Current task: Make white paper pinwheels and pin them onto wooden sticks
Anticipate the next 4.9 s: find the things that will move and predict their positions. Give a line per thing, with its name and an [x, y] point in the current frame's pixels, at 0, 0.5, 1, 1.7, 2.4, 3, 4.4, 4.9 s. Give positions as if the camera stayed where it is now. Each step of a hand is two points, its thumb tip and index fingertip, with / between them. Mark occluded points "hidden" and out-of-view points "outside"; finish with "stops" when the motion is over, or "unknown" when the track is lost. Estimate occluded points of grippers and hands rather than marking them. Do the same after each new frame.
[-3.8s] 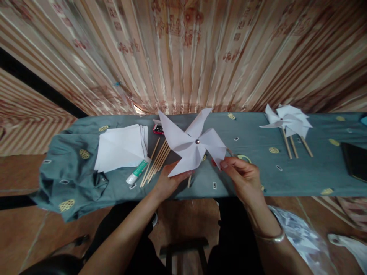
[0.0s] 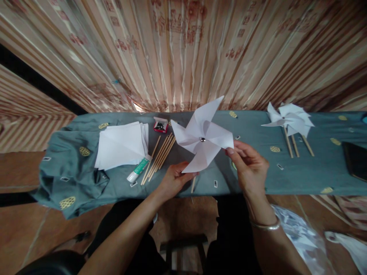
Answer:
white paper pinwheel on a wooden stick: [202, 141] [198, 138] [197, 136] [199, 137] [203, 140] [199, 137] [276, 115] [277, 119]
left hand: [198, 173]/[199, 175] [197, 170]/[201, 167] [197, 168]/[202, 165] [196, 170]/[201, 166] [199, 171]/[203, 169] [199, 169]/[201, 169] [199, 172]/[200, 161] [198, 173]/[200, 162]
right hand: [228, 150]/[231, 143] [219, 156]/[215, 156] [204, 164]/[202, 173] [219, 158]/[219, 156] [214, 158]/[215, 153] [200, 170]/[203, 165] [267, 148]/[268, 153] [277, 146]/[280, 150]

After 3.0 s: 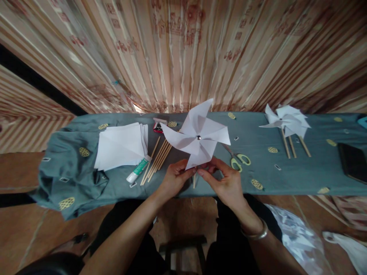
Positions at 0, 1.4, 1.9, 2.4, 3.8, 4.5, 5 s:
white paper pinwheel on a wooden stick: [198, 138] [274, 116] [275, 120] [270, 121] stops
left hand: [198, 169]/[200, 170] [199, 173]/[199, 161] [198, 173]/[199, 163] [197, 177]/[200, 167] [130, 162]/[133, 155] [200, 226]/[194, 225] [195, 225]/[190, 222]
right hand: [199, 170]/[202, 166] [265, 149]/[266, 154] [275, 147]/[278, 151] [272, 147]/[276, 149] [151, 199]/[150, 204] [115, 175]/[116, 167] [122, 161]/[124, 162]

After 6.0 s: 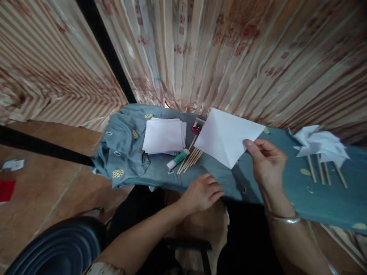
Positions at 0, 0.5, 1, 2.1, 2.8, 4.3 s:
square sheet of white paper: [226, 137] [232, 174] [227, 167] stops
left hand: [225, 194]/[221, 194] [223, 185]/[228, 177] [219, 172]/[219, 160] [226, 194]/[229, 175] [227, 196]/[228, 175] [210, 180]/[210, 167]
right hand: [246, 143]/[248, 144] [243, 194]/[239, 189] [237, 167]/[234, 166] [235, 162]/[232, 160] [230, 166]/[234, 156] [243, 172]/[244, 163]

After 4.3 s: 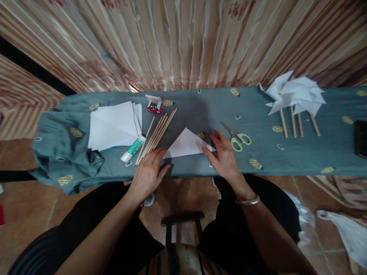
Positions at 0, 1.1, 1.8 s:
square sheet of white paper: [187, 145] [192, 148] [201, 148]
left hand: [169, 165]/[168, 151] [183, 149]/[187, 155] [185, 154]/[192, 151]
right hand: [204, 148]/[208, 137] [202, 160]/[199, 148] [219, 160]/[207, 152]

